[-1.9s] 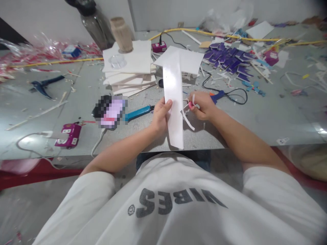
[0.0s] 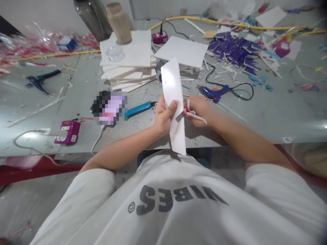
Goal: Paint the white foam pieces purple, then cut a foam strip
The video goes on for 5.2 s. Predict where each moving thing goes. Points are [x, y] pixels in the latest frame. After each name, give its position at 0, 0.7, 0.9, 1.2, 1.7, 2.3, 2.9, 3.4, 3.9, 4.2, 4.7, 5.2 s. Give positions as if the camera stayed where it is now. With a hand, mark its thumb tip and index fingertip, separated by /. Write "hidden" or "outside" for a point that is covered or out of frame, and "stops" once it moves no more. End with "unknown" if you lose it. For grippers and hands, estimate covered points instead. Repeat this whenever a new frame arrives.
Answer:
pink utility knife: [186, 112] [190, 104] [187, 110] [193, 101] [187, 110] [186, 110] [187, 112] [188, 106] [192, 100] [187, 109] [190, 104] [189, 105]
thin curled white foam offcut: [196, 117] [199, 110] [198, 116] [201, 108] [197, 117] [196, 116] [196, 118] [197, 113] [200, 106] [197, 116] [199, 110] [198, 112]
left hand: [178, 99]/[173, 94] [180, 100]/[176, 97] [180, 100]/[176, 97] [183, 103]/[180, 99] [180, 101]/[178, 97] [177, 99]/[175, 96] [179, 99]/[176, 96] [179, 97]/[174, 96] [180, 100]/[176, 98] [180, 99]/[176, 95] [181, 101]/[176, 94] [179, 100]/[176, 92]
right hand: [182, 117]/[185, 114] [188, 109]/[188, 108] [185, 115]/[185, 112] [191, 106]/[189, 105] [185, 115]/[185, 113] [185, 115]/[184, 111] [184, 116]/[184, 114] [185, 111]/[185, 108] [189, 104]/[188, 104] [184, 114]/[183, 111] [186, 108]/[186, 107] [186, 109]/[185, 108]

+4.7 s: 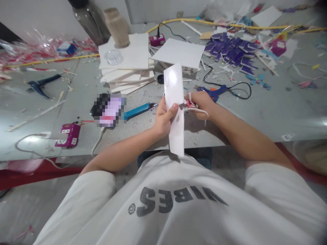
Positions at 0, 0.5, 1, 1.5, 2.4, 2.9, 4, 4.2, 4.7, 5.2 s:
wide white foam strip: [175, 109] [174, 108] [175, 108] [176, 110] [178, 112] [179, 114] [179, 118] [178, 119] stops
pink utility knife: [189, 104] [187, 105] [187, 106] [189, 101] [192, 98] [194, 98] [194, 97] [191, 100] [193, 98] [197, 91]
thin curled white foam offcut: [197, 110] [196, 112] [196, 114] [197, 108] [199, 108] [201, 107] [201, 107] [198, 113] [199, 107] [204, 102]
left hand: [178, 102]/[174, 95] [176, 101]/[173, 93] [178, 102]/[175, 93] [179, 104]/[176, 97] [182, 105]/[179, 99] [184, 107]/[181, 100] [184, 106]/[183, 107] [186, 107]/[183, 110] [183, 103]/[179, 112] [185, 105]/[178, 112]
right hand: [185, 108]/[184, 107] [185, 110]/[183, 108] [183, 110]/[182, 109] [188, 106]/[187, 105] [189, 104]/[189, 104] [191, 101]/[189, 101] [189, 101]/[186, 100] [186, 107]/[185, 106] [190, 101]/[189, 101] [195, 95]/[194, 96]

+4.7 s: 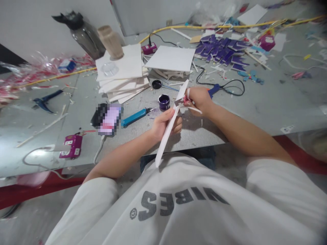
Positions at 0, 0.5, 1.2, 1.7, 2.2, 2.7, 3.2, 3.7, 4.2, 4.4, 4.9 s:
wide white foam strip: [172, 122] [172, 122] [174, 120] [174, 121] [175, 120] [176, 121] [176, 121] [173, 119] [167, 113] [167, 112] [168, 110]
pink utility knife: [186, 100] [190, 93] [189, 96] [194, 88] [194, 91] [195, 88] [195, 89] [197, 83] [210, 66] [216, 59] [219, 47]
thin curled white foam offcut: [193, 108] [197, 103] [198, 104] [202, 98] [201, 101] [204, 98] [203, 98] [205, 94] hidden hidden hidden
left hand: [177, 106]/[174, 115] [179, 108]/[172, 115] [177, 110]/[178, 108] [179, 111]/[177, 109] [181, 112]/[179, 106] [183, 114]/[180, 107] [182, 113]/[180, 107] [180, 110]/[175, 106] [167, 99]/[165, 100] [166, 97]/[166, 98] [168, 98]/[167, 95]
right hand: [183, 103]/[183, 103] [187, 98]/[188, 98] [186, 100]/[189, 99] [190, 93]/[193, 93] [190, 95]/[193, 94] [193, 92]/[195, 92] [192, 92]/[195, 92] [195, 87]/[197, 88] unknown

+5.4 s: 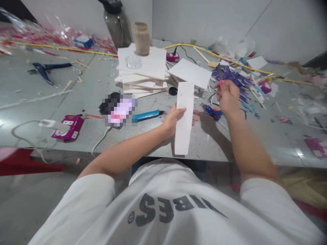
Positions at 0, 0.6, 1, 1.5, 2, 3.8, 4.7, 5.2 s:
wide white foam strip: [184, 118] [184, 120] [184, 123] [184, 123] [185, 123] [178, 119] [176, 111] [161, 97]
pink utility knife: [221, 83] [205, 105] [209, 98] [206, 102] [202, 112] hidden [198, 124] [196, 124]
left hand: [188, 110]/[189, 105] [179, 99]/[193, 116] [179, 102]/[194, 118] [180, 101]/[194, 117] [181, 101]/[195, 117] [178, 99]/[190, 108] [166, 89]/[169, 93] [152, 85]/[150, 88]
right hand: [223, 78]/[210, 89] [204, 106]/[200, 109] [209, 99]/[206, 103] [201, 102]/[201, 106] [196, 113]/[197, 116] unknown

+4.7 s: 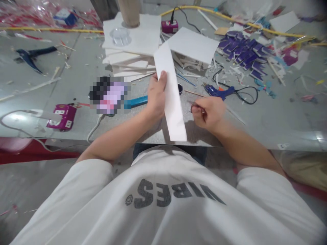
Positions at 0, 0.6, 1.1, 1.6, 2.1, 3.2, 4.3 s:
wide white foam strip: [171, 93] [154, 78] [158, 78] [157, 80] [158, 81] hidden [160, 62]
pink utility knife: [196, 107] [194, 108] [192, 104] [190, 106] [189, 106] [184, 109] [188, 109]
left hand: [157, 66]/[161, 72] [141, 64]/[140, 67] [151, 67]/[149, 74] [148, 69]/[150, 76] [150, 72]/[151, 75] unknown
right hand: [190, 109]/[186, 109] [186, 111]/[182, 110] [185, 108]/[181, 101] [182, 109]/[181, 101] [181, 111]/[183, 101] [179, 110]/[180, 103] [184, 114]/[185, 110]

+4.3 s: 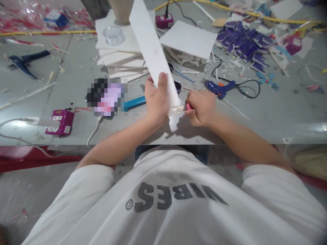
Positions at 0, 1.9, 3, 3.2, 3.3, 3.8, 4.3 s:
wide white foam strip: [155, 60] [169, 60] [174, 61] [175, 59] [175, 60] [176, 60] [167, 58]
pink utility knife: [188, 108] [191, 107] [192, 105] [189, 109] [190, 106] [195, 100] [186, 117]
left hand: [163, 69]/[161, 77] [171, 74]/[171, 80] [177, 76]/[175, 83] [178, 80]/[174, 84] [179, 79]/[174, 84] [179, 78]/[176, 84] [168, 74]/[169, 81]
right hand: [184, 113]/[185, 108] [188, 112]/[185, 107] [190, 111]/[187, 106] [187, 115]/[185, 109] [187, 113]/[185, 107] [192, 106]/[189, 101] [183, 123]/[184, 117]

